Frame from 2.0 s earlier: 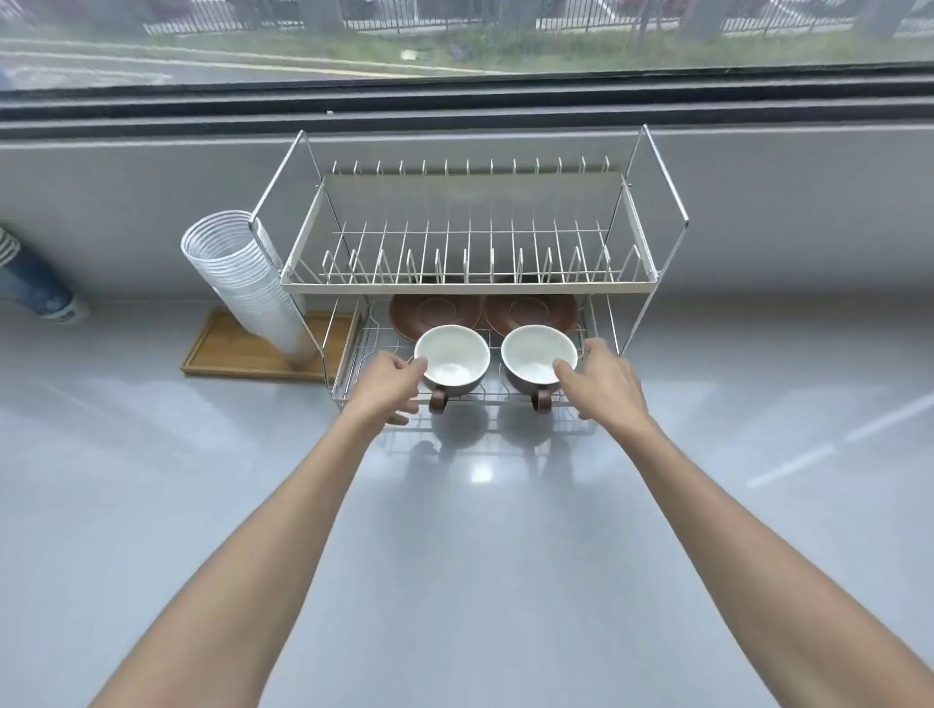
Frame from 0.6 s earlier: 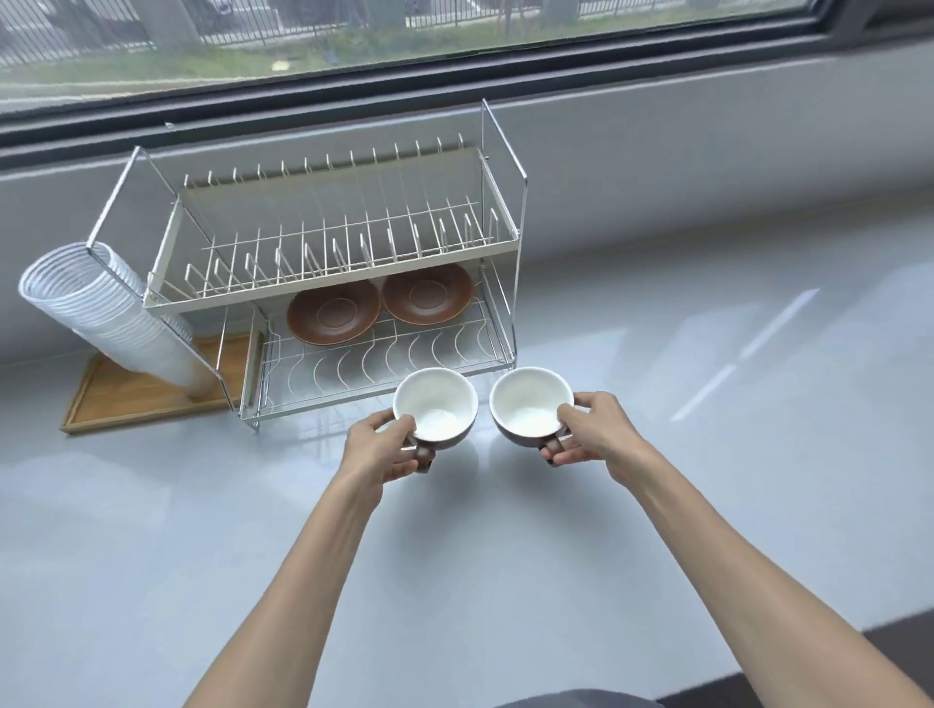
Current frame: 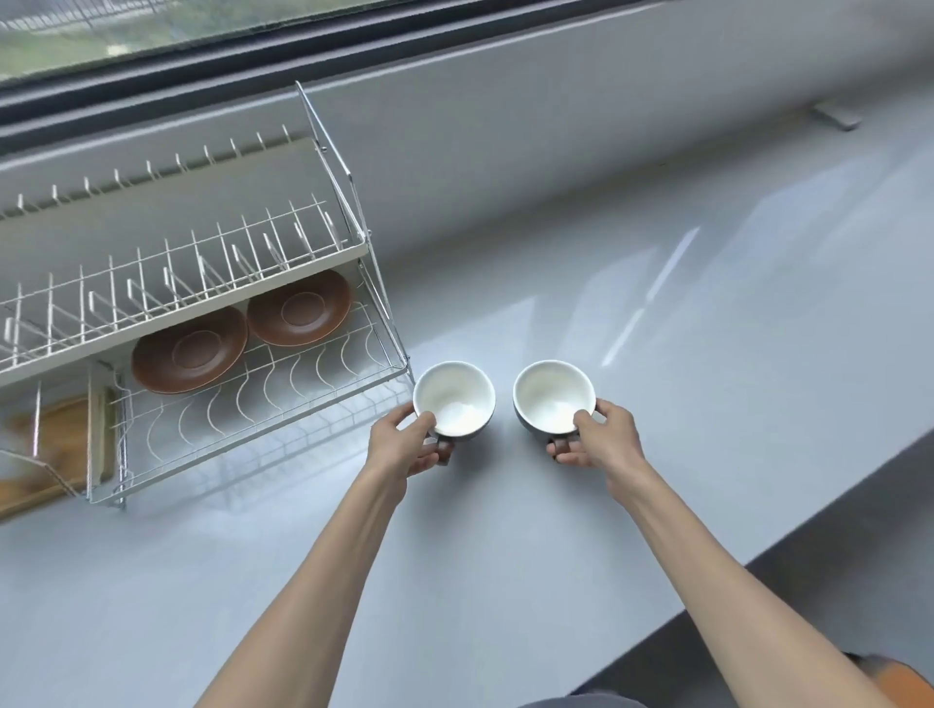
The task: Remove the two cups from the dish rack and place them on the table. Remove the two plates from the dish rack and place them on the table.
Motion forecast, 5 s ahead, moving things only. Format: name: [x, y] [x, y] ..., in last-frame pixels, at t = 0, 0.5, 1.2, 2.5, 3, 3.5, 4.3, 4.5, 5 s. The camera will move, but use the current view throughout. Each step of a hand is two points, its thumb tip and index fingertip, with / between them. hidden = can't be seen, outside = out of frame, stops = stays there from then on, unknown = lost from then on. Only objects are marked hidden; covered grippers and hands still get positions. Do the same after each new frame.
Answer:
brown cup with white interior: [454, 401] [473, 393] stops
brown saucer: [301, 308] [301, 308] [301, 308] [301, 308] [296, 304] [306, 317] [356, 468] [417, 503] [551, 532]
left hand: [429, 427]/[429, 402] [451, 416]/[451, 396] [446, 409]/[439, 399] [266, 359]/[245, 338] [275, 338]/[277, 345] [277, 342]/[272, 341] [278, 480]/[299, 474] [348, 514]/[371, 508] [493, 528]/[513, 534]
right hand: [584, 424]/[572, 407] [596, 429]/[582, 411] [595, 420]/[585, 416] [304, 326]/[313, 302] unknown

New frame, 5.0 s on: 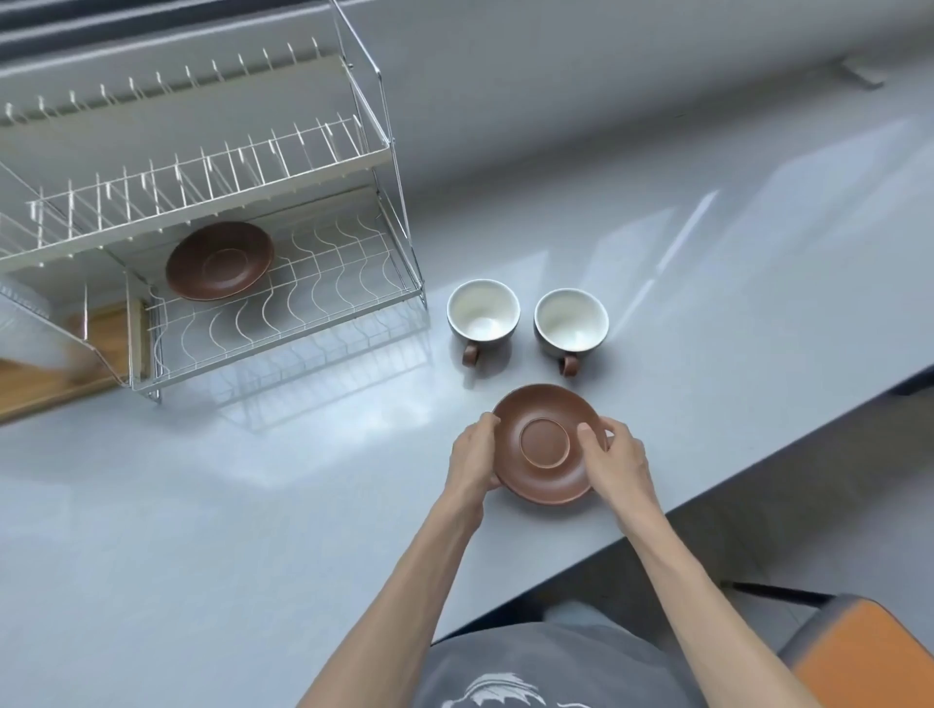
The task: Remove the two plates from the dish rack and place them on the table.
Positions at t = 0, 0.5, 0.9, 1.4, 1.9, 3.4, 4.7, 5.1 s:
brown saucer: [220, 261] [220, 261] [220, 261] [220, 261] [220, 261] [278, 308] [426, 437] [426, 438]
left hand: [494, 424]/[513, 433] [505, 441]/[522, 435] [482, 423]/[485, 405] [331, 388]/[326, 369] [191, 311]/[176, 290] [209, 279]/[221, 285] [393, 396]/[383, 398] [397, 401]/[379, 396]
right hand: [584, 423]/[598, 419] [590, 420]/[606, 417] [571, 410]/[595, 397] [372, 362]/[382, 335] [248, 284]/[258, 252] [283, 280]/[322, 257] [453, 420]/[478, 397] [453, 422]/[478, 399]

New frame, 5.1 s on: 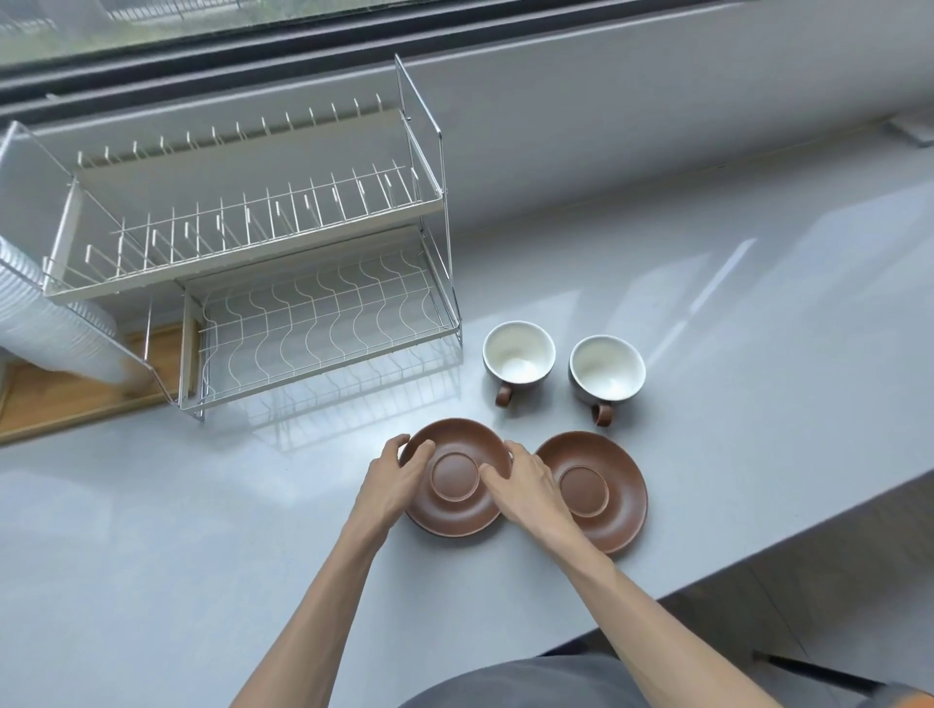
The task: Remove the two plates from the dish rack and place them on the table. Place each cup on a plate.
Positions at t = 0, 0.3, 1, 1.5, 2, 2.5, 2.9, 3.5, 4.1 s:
brown cup with white interior: [607, 372] [607, 372] [607, 372] [604, 370] [612, 382] [599, 470] [595, 482] stops
left hand: [430, 440]/[411, 432] [438, 450]/[416, 442] [601, 396]/[584, 362] [582, 354]/[593, 361] [571, 356]/[586, 364] [551, 441]/[577, 449] [554, 454]/[578, 464] [520, 429]/[515, 445] [486, 339]/[468, 336]
right hand: [484, 465]/[509, 442] [492, 456]/[499, 443] [640, 372]/[651, 343] [642, 350]/[630, 359] [653, 369]/[635, 372] [643, 460]/[623, 464] [638, 473]/[620, 469] [617, 417]/[621, 410] [528, 362]/[556, 332]

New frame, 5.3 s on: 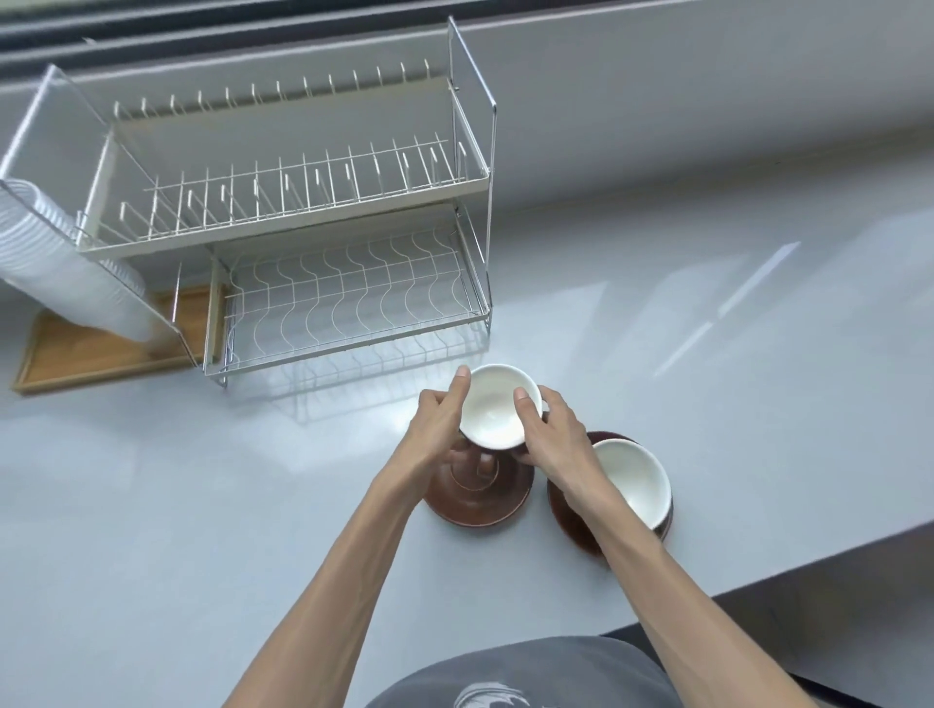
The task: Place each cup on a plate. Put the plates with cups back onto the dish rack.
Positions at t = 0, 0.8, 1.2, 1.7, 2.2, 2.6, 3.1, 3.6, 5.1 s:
brown cup with white interior: [496, 410] [476, 456] [476, 459] [475, 457] [457, 433] [416, 354] [399, 288] [396, 250] [398, 252]
brown saucer: [479, 474] [479, 474] [479, 474] [475, 470] [459, 448] [422, 375] [403, 310] [400, 272] [403, 272]
left hand: [467, 365]/[471, 398] [443, 417]/[443, 446] [441, 437]/[438, 455] [442, 426]/[434, 422] [415, 415]/[420, 419] [371, 340]/[375, 349] [356, 273]/[361, 286] [339, 209]/[362, 235] [468, 396]/[461, 370]
right hand: [513, 386]/[518, 391] [497, 430]/[499, 424] [515, 439]/[506, 450] [518, 438]/[499, 444] [488, 399]/[472, 404] [447, 315]/[433, 335] [433, 258]/[430, 279] [442, 237]/[435, 254] [503, 368]/[508, 349]

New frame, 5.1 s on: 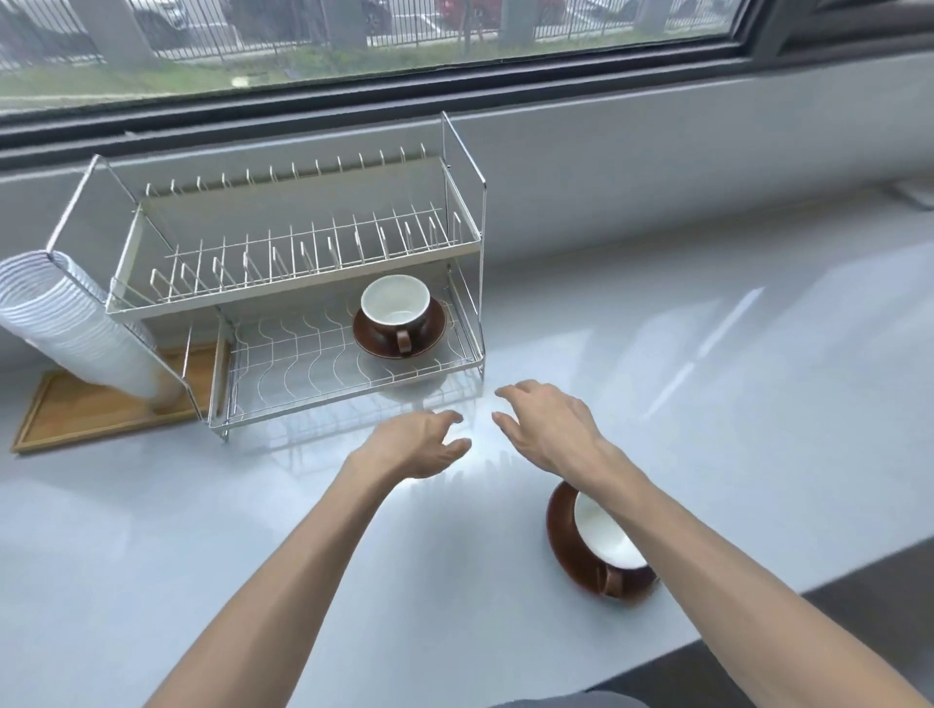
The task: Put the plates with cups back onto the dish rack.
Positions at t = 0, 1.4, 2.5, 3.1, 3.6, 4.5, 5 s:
brown cup with white interior: [610, 534] [586, 503] [322, 377] [283, 331] stops
brown saucer: [598, 543] [577, 518] [332, 400] [293, 350] stops
left hand: [467, 437]/[458, 413] [554, 477]/[552, 475] [268, 363]/[283, 368] [231, 318]/[257, 329] [232, 317]/[251, 321] [334, 375]/[331, 375] [364, 299]/[351, 311]
right hand: [499, 409]/[502, 391] [624, 474]/[604, 478] [342, 336]/[333, 352] [311, 303]/[303, 314] [305, 301]/[303, 315] [369, 343]/[379, 338] [419, 290]/[434, 286]

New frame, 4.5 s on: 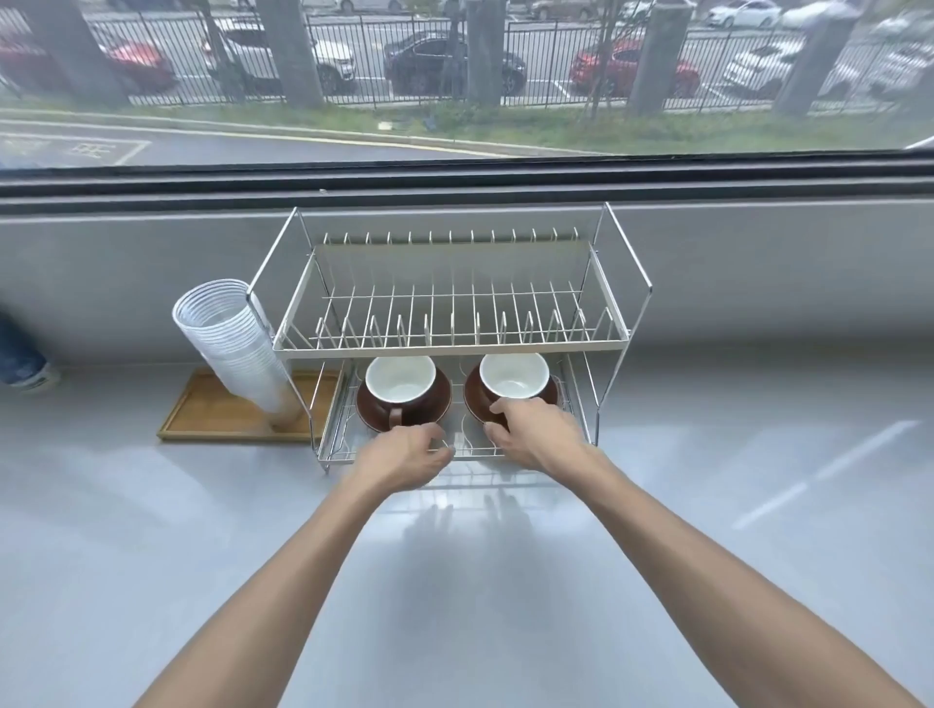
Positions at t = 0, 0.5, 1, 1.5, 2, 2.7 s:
left hand: [450, 444]/[443, 439] [491, 370]/[471, 375] [496, 387]/[471, 390] [436, 418]/[435, 445] [360, 367]/[350, 374] [377, 388]/[371, 393]
right hand: [490, 418]/[497, 411] [544, 369]/[556, 365] [542, 377]/[537, 366] [494, 377]/[506, 370] [422, 371]/[439, 370] [432, 385]/[442, 379]

